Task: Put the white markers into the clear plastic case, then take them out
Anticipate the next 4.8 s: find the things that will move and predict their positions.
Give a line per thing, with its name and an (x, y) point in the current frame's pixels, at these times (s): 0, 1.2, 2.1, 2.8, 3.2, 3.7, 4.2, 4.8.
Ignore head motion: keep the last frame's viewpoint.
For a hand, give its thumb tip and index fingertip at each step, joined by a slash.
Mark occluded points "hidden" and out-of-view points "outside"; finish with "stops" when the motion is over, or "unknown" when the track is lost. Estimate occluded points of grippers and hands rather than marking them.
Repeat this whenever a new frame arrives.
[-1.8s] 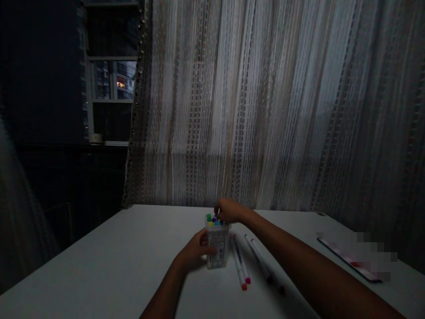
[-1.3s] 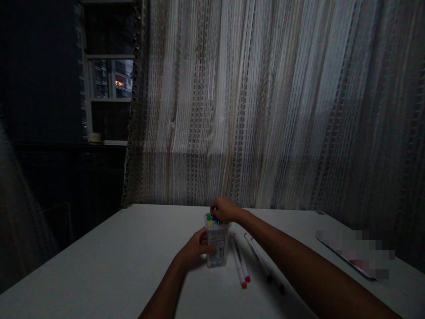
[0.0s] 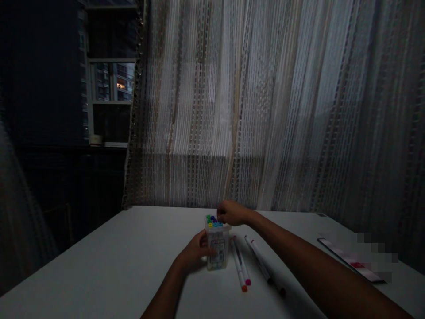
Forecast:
white marker with pink cap: (242, 261) (242, 261) (242, 261) (239, 203) (231, 212) (224, 220) hidden hidden
right hand: (221, 218)/(219, 221) (232, 211)/(227, 207) (249, 250)/(251, 252) (246, 207)/(247, 211) (237, 209)/(237, 210) (220, 217)/(224, 221) (223, 220)/(219, 221) (225, 221)/(220, 222)

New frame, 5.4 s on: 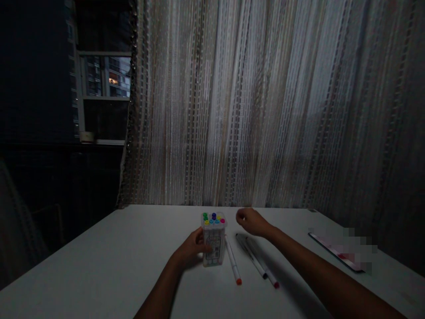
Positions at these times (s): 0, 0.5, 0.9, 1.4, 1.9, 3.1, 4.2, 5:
clear plastic marker case: (213, 242) (213, 242) (213, 242) (213, 242) (213, 242) (213, 242) (212, 243) (215, 231)
white marker with black cap: (251, 255) (248, 254) (241, 216) (236, 196) (225, 207) hidden hidden hidden
left hand: (212, 250)/(214, 231) (212, 250)/(214, 233) (212, 250)/(214, 232) (212, 250)/(214, 231) (211, 250)/(213, 232) (212, 250)/(214, 231) (214, 258)/(216, 236) (201, 220)/(199, 216)
right hand: (240, 221)/(237, 224) (251, 255)/(247, 250) (243, 218)/(241, 219) (239, 198)/(240, 199) (224, 202)/(226, 203) (215, 214)/(215, 219) (198, 233)/(200, 211) (237, 216)/(224, 223)

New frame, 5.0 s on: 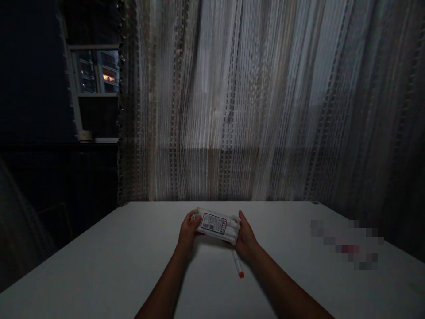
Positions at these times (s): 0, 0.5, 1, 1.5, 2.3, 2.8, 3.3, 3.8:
clear plastic marker case: (216, 226) (216, 226) (213, 224) (211, 217) (216, 237) (214, 238) stops
white marker with dark red cap: (269, 260) (269, 260) (269, 260) (269, 260) (269, 260) (265, 254) (276, 243) (285, 246)
left hand: (201, 215)/(199, 211) (200, 213)/(197, 207) (198, 213)/(197, 208) (198, 213)/(202, 211) (216, 234)/(213, 219) (212, 218)/(209, 206) (228, 218)/(227, 215) (223, 219)/(224, 218)
right hand: (238, 210)/(226, 217) (241, 218)/(231, 223) (245, 219)/(240, 221) (220, 219)/(229, 197) (237, 219)/(239, 207) (250, 239)/(249, 239) (254, 243)/(251, 240) (257, 242)/(252, 240)

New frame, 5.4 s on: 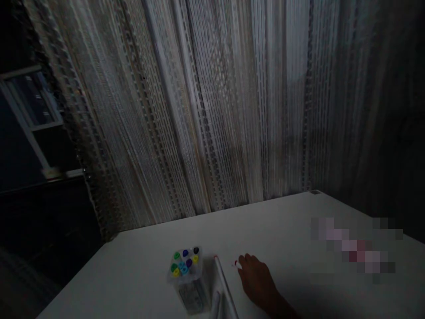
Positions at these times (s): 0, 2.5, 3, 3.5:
white marker with dark red cap: (238, 267) (232, 292) stops

